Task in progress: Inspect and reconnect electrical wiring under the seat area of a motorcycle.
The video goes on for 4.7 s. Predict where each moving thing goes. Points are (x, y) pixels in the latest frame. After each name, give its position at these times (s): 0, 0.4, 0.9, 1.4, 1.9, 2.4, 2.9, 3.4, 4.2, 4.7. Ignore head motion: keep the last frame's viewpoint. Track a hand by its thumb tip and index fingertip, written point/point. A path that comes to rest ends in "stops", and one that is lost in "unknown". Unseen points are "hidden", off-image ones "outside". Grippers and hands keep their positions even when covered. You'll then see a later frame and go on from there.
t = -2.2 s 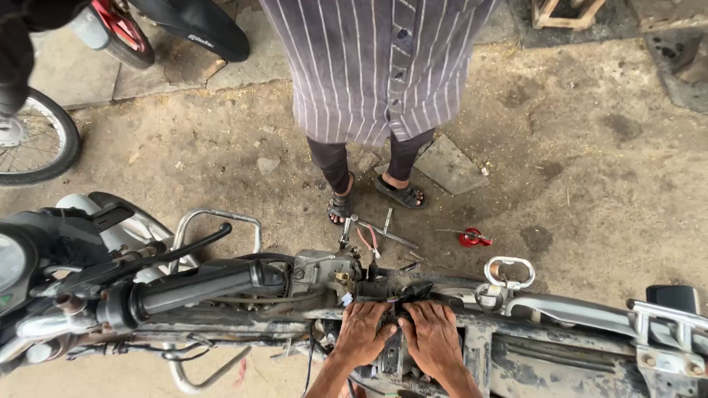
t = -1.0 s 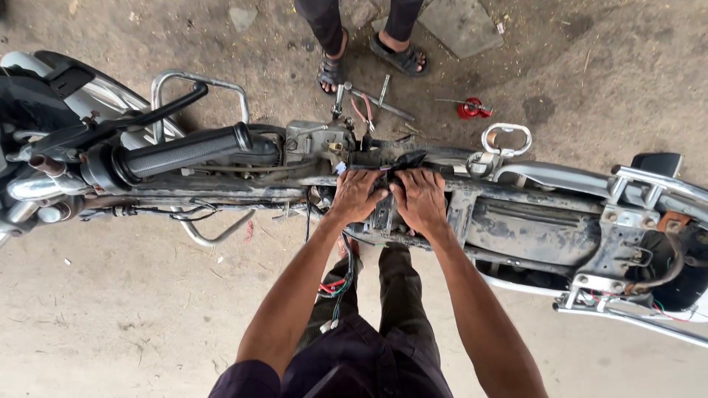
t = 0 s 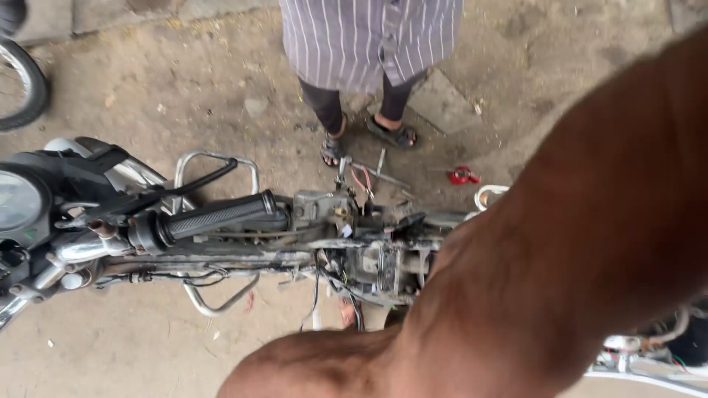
black cable with sleeved connector: (405, 226) (405, 226) (405, 226) (405, 226) (405, 226) (400, 208) (394, 189) (382, 191) (378, 187) (375, 204)
wiring harness with colored wires and white connectors: (330, 283) (330, 283) (330, 283) (330, 283) (330, 283) (330, 283) (330, 283) (326, 284) (321, 285) (323, 260)
left hand: (547, 274)/(547, 122) (461, 178)/(437, 91) (391, 192)/(361, 141) (388, 209)/(344, 152) (534, 245)/(466, 135) (392, 218)/(389, 193) (376, 202)/(379, 190) (369, 198)/(374, 195) (317, 238)/(293, 223) (322, 218)/(328, 204)
right hand: (584, 211)/(598, 194) (596, 201)/(607, 184) (596, 211)/(598, 192) (576, 213)/(569, 194) (535, 194)/(524, 176) (416, 215)/(415, 208) (411, 193)/(409, 186) (396, 200)/(390, 189) (380, 196)/(382, 188) (378, 204)/(383, 204)

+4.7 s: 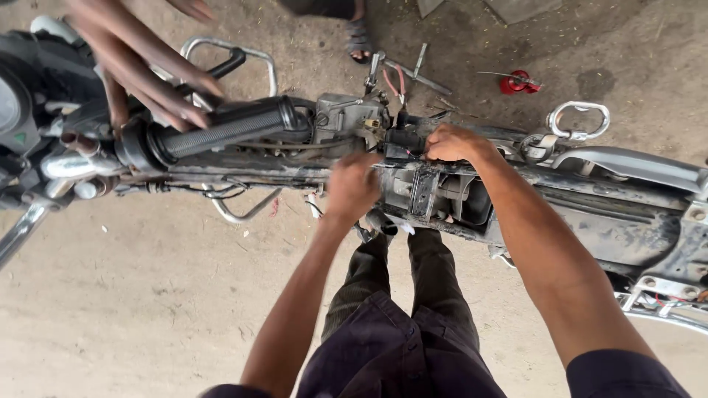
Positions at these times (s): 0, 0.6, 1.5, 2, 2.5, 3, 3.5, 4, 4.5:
black cable with sleeved connector: (426, 156) (438, 189) (493, 226) (487, 245) (528, 249) (432, 199) (436, 213) (478, 247) (475, 237)
wiring harness with colored wires and white connectors: (371, 221) (373, 222) (358, 217) (328, 231) (335, 233) (345, 217) (353, 236) (359, 225) (356, 227)
left hand: (372, 174)/(380, 158) (402, 150)/(421, 151) (354, 211)/(340, 202) (342, 180)/(336, 189) (357, 188)/(353, 194) (365, 170)/(365, 172) (372, 180)/(369, 165) (369, 168)/(366, 178) (366, 214)/(367, 209)
right hand: (429, 155)/(434, 156) (439, 177)/(435, 180) (516, 246)/(514, 254) (502, 258)/(502, 257) (556, 278)/(558, 274) (422, 192)/(436, 173) (441, 191)/(449, 199) (476, 203)/(480, 213) (473, 218)/(479, 227)

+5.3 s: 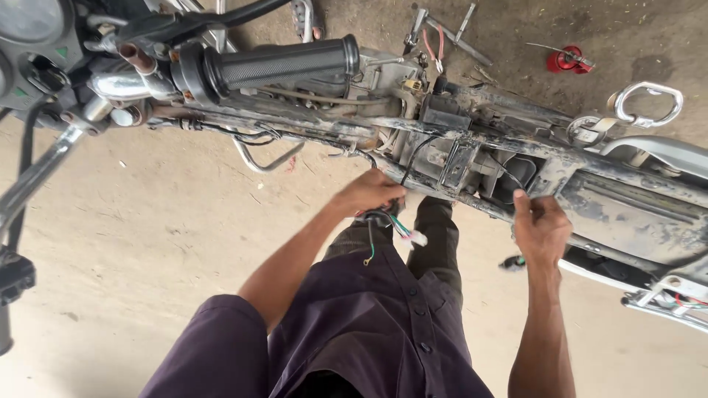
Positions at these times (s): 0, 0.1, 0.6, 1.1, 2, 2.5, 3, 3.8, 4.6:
black cable with sleeved connector: (522, 216) (517, 205) (505, 192) (505, 192) (505, 192) (505, 192) hidden hidden hidden
wiring harness with colored wires and white connectors: (387, 219) (389, 214) (440, 171) (463, 144) (465, 124) (465, 132) (427, 121) (452, 121) (464, 104)
left hand: (406, 189)/(400, 202) (410, 187)/(401, 195) (439, 153)/(438, 160) (450, 136)/(453, 150) (453, 156)/(443, 120) (479, 141)/(458, 126) (431, 126)/(433, 134) (469, 128)/(459, 121) (460, 135)/(434, 128)
right hand: (519, 197)/(525, 211) (510, 193)/(511, 212) (481, 120)/(493, 123) (487, 123)/(499, 124) (569, 74)/(567, 68) (548, 93)/(528, 55) (466, 105)/(466, 96) (505, 95)/(505, 90) (463, 88)/(470, 80)

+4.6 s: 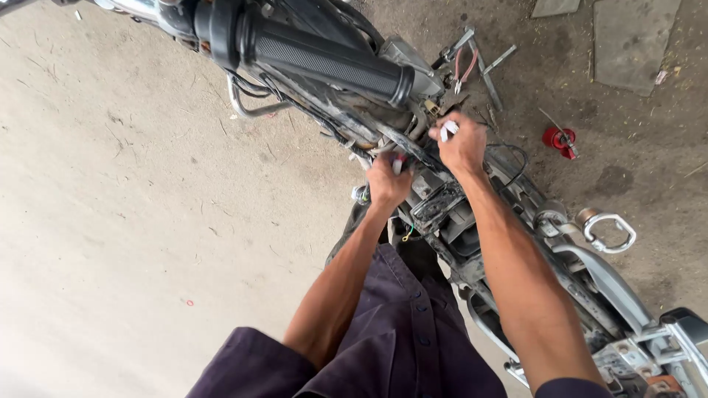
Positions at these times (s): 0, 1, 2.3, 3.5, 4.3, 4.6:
wiring harness with colored wires and white connectors: (426, 144) (466, 159) (494, 155) (502, 146) (441, 126) (405, 124)
left hand: (411, 169)/(392, 151) (405, 152)/(403, 155) (414, 166)/(405, 163) (429, 144)/(436, 148) (398, 150)/(397, 142) (404, 154)/(396, 158)
right hand: (432, 130)/(440, 125) (522, 161)/(519, 172) (479, 177)/(492, 169) (483, 155)/(503, 152) (450, 129)/(469, 124) (408, 128)/(418, 111)

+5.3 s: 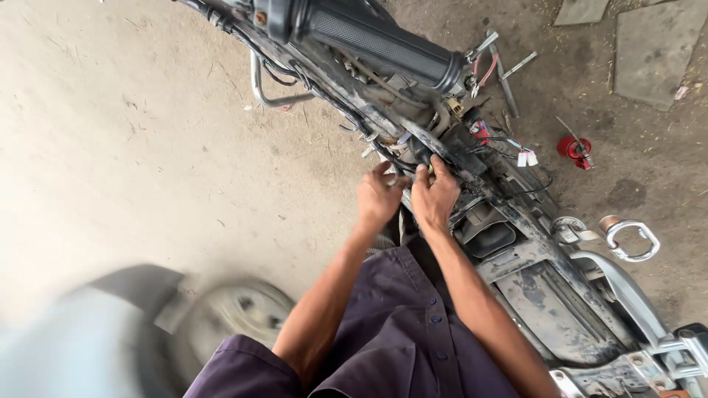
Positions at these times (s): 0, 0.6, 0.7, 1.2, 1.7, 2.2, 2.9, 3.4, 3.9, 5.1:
black cable with sleeved connector: hidden hidden hidden hidden hidden hidden (464, 209) (443, 236) (467, 245) (435, 251)
wiring harness with colored wires and white connectors: (426, 160) (449, 141) (449, 141) (452, 133) (447, 144) (450, 147) (450, 150) (454, 146) (446, 140) (458, 146)
left hand: (409, 174)/(395, 159) (422, 153)/(422, 149) (416, 154)/(419, 152) (416, 152)/(407, 159) (410, 180)/(410, 178) (425, 185)/(419, 200) (410, 181)/(397, 183) (424, 183)/(408, 184) (416, 173)/(407, 183) (456, 193)/(459, 187)
right hand: (420, 165)/(427, 160) (410, 172)/(411, 158) (408, 169)/(403, 159) (477, 162)/(473, 156) (431, 188)/(430, 172) (447, 189)/(448, 183) (482, 198)/(485, 196) (436, 234)/(447, 231) (466, 236)/(473, 233) (430, 265)/(432, 267)

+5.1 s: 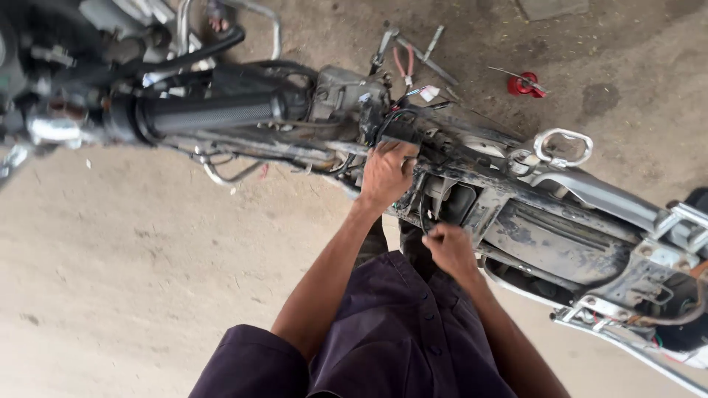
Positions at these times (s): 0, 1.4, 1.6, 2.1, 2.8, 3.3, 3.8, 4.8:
black cable with sleeved connector: (426, 221) (481, 325) (509, 359) (517, 313) (476, 291) (503, 309) (458, 245) (428, 202)
wiring harness with colored wires and white connectors: (393, 116) (390, 148) (401, 145) stops
left hand: (409, 159)/(409, 153) (391, 172)/(392, 165) (438, 275)/(471, 252) (405, 256)/(411, 260) (428, 210)/(425, 181) (425, 208)/(437, 182) (421, 232)/(430, 222) (435, 198)/(425, 193)
right hand: (427, 236)/(431, 237) (491, 383)/outside (512, 375)/outside (522, 332)/(513, 342) (471, 300)/(476, 278) (499, 303)/(495, 289) (452, 259)/(456, 246) (443, 229)/(443, 227)

